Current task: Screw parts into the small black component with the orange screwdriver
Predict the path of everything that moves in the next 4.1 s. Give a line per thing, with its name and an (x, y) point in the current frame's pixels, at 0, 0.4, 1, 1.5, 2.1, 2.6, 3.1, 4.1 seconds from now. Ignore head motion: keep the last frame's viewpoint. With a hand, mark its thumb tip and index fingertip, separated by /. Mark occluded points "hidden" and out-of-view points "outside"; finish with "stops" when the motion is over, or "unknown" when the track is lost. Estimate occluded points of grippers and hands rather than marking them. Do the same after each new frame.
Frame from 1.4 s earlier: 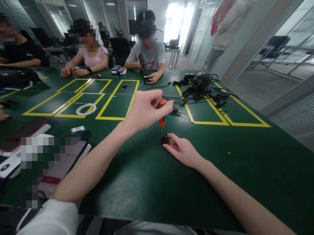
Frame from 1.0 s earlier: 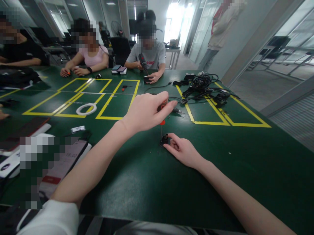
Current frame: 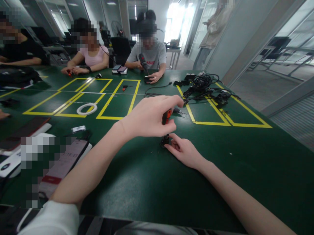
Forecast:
left hand: (151, 123)/(161, 113) (149, 117)/(167, 112) (149, 124)/(165, 120) (156, 123)/(161, 117) (159, 94)/(153, 121) (160, 108)/(158, 116) (159, 95)/(153, 111) (158, 121)/(151, 123)

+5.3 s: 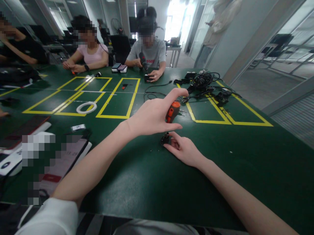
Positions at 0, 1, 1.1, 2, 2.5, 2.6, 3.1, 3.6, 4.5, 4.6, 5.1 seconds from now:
orange and black screwdriver: (171, 117) (169, 117) (169, 117) (166, 115) (153, 119) (154, 121) (156, 124) (156, 120) (155, 121) (156, 121) (159, 119)
left hand: (158, 128)/(165, 98) (151, 124)/(164, 109) (151, 124)/(166, 108) (152, 127)/(152, 121) (142, 130)/(142, 129) (143, 133)/(142, 134) (146, 135)/(136, 136) (143, 132)/(140, 134) (145, 134)/(138, 134) (146, 135)/(138, 134) (144, 133)/(141, 133)
right hand: (145, 147)/(145, 142) (145, 146)/(145, 142) (145, 147)/(146, 143) (143, 146)/(144, 144) (143, 148)/(141, 142) (143, 148)/(141, 142) (140, 148)/(137, 141) (141, 149)/(139, 143) stops

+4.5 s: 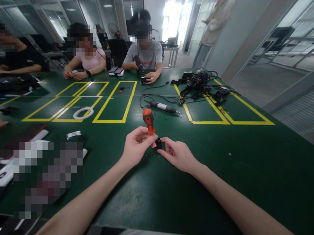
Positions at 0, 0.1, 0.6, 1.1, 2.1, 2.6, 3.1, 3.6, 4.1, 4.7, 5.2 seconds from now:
left hand: (140, 139)/(133, 138) (140, 139)/(133, 138) (138, 137)/(137, 137) (138, 138)/(140, 136) (140, 140)/(139, 139) (139, 137)/(140, 138) (138, 136)/(141, 135) (139, 138)/(137, 138) (138, 136)/(137, 138) (136, 134)/(138, 133) (139, 140)/(133, 138)

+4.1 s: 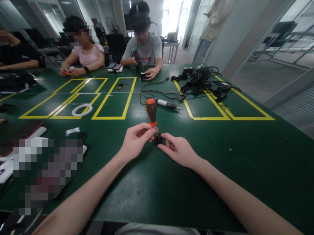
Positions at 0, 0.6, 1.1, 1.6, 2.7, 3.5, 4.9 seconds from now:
orange and black screwdriver: (153, 117) (148, 116) (149, 122) (162, 171) (154, 208) (137, 123) (142, 120)
left hand: (138, 132)/(137, 134) (136, 130)/(138, 129) (139, 136)/(133, 134) (137, 136)/(141, 135) (126, 206)/(135, 216) (122, 126)/(115, 119) (127, 129)/(131, 124)

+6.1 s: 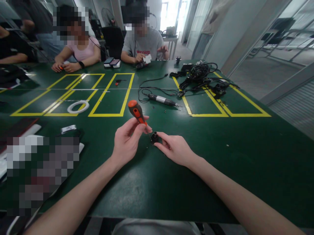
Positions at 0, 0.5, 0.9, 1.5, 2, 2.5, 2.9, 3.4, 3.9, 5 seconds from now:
orange and black screwdriver: (140, 117) (141, 119) (141, 118) (144, 118) (143, 124) (152, 122) (152, 125) hidden hidden (162, 116)
left hand: (125, 125)/(128, 120) (125, 128)/(130, 122) (125, 128)/(129, 122) (129, 129)/(131, 124) (138, 129)/(135, 110) (138, 126)/(146, 109) (138, 124)/(146, 119) (145, 124)/(147, 130) (144, 127)/(159, 131) (143, 119)/(156, 122)

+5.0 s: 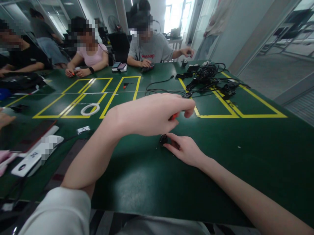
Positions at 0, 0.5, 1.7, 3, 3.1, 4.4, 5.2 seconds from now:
orange and black screwdriver: (173, 117) (168, 117) (162, 122) (165, 122) (165, 120) (162, 114) (162, 116)
left hand: (153, 121)/(166, 124) (151, 125)/(166, 123) (143, 136)/(146, 129) (148, 136)/(145, 138) (148, 136)/(143, 135) (145, 132)/(144, 130) (146, 133)/(144, 132)

